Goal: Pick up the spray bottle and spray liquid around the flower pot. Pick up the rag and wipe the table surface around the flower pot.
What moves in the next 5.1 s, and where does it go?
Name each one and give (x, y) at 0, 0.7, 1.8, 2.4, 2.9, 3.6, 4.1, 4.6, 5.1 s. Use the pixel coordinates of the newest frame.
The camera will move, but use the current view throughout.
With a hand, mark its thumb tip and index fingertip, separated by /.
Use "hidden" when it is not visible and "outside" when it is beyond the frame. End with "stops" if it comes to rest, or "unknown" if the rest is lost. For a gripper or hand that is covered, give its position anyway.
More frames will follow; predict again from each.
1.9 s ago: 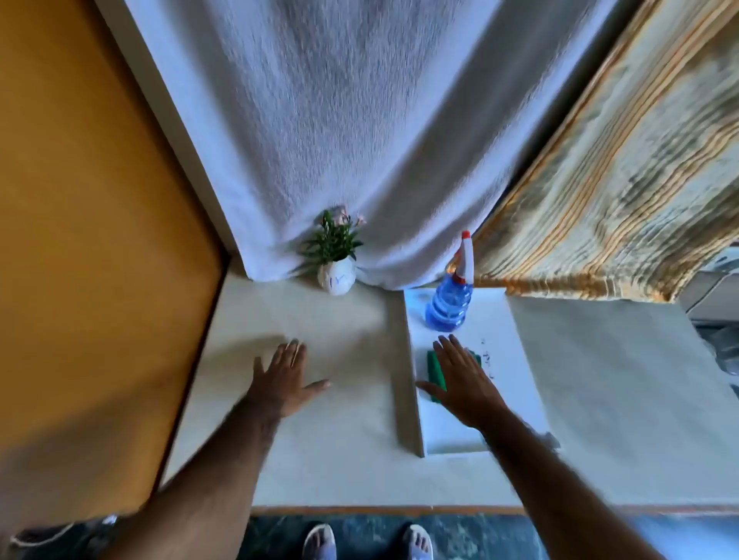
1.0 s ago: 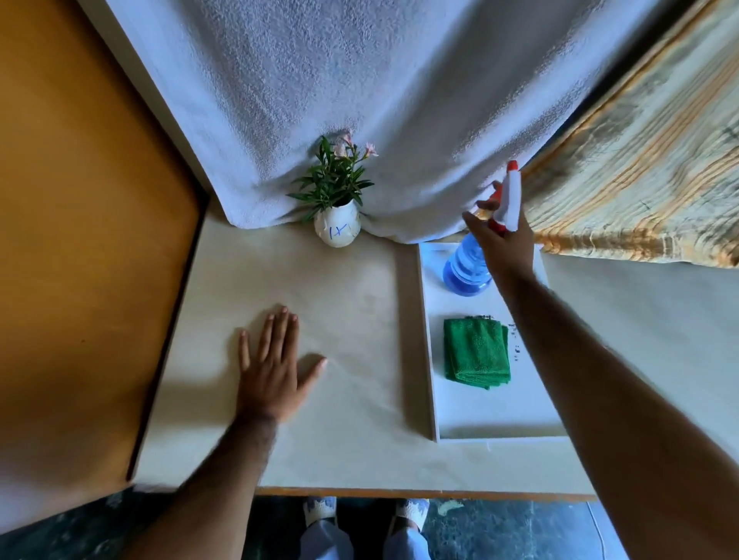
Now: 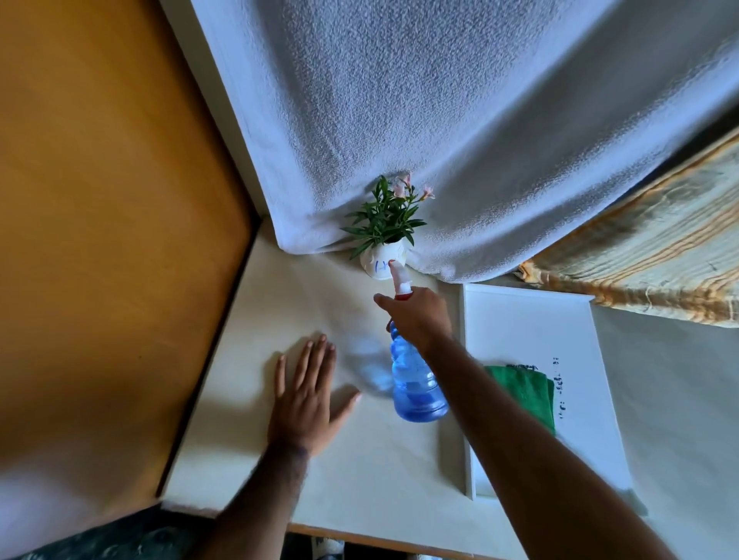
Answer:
blue spray bottle: (413, 358) (499, 300) (534, 295) stops
folded green rag: (522, 398) (522, 398) (522, 398) (489, 378) (378, 279) (368, 292) (386, 299) (384, 273) (386, 283)
right hand: (379, 293)/(390, 309) (502, 271)/(501, 247) (496, 427)/(524, 379) (501, 400)/(480, 357) (378, 290)/(362, 282) (374, 302)/(353, 294) (391, 309)/(373, 298) (395, 289)/(372, 273) (388, 298)/(375, 281)

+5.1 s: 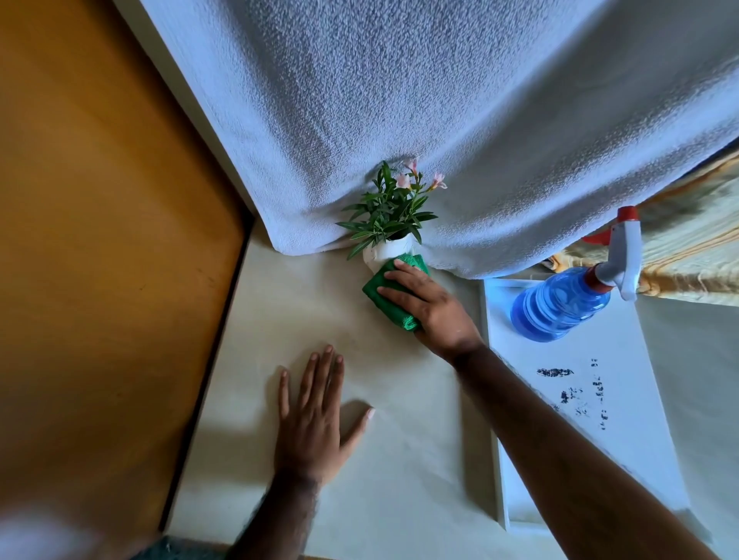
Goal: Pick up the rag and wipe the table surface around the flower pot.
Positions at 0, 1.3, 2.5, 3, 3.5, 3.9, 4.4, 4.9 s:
folded green rag: (397, 290) (398, 287) (400, 288) (396, 275) (406, 294) (413, 278) stops
right hand: (400, 302)/(384, 284) (398, 298)/(389, 278) (402, 301)/(392, 280) (398, 288)/(388, 267) (414, 312)/(403, 279) (416, 298)/(408, 263) stops

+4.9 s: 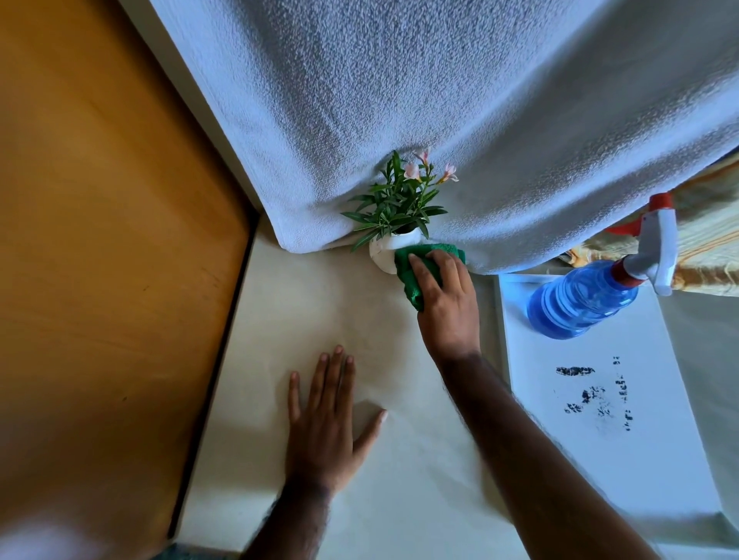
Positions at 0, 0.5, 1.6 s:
folded green rag: (428, 272) (438, 288) (589, 441)
right hand: (430, 292)/(425, 257) (440, 301)/(427, 271) (570, 473)/(580, 418)

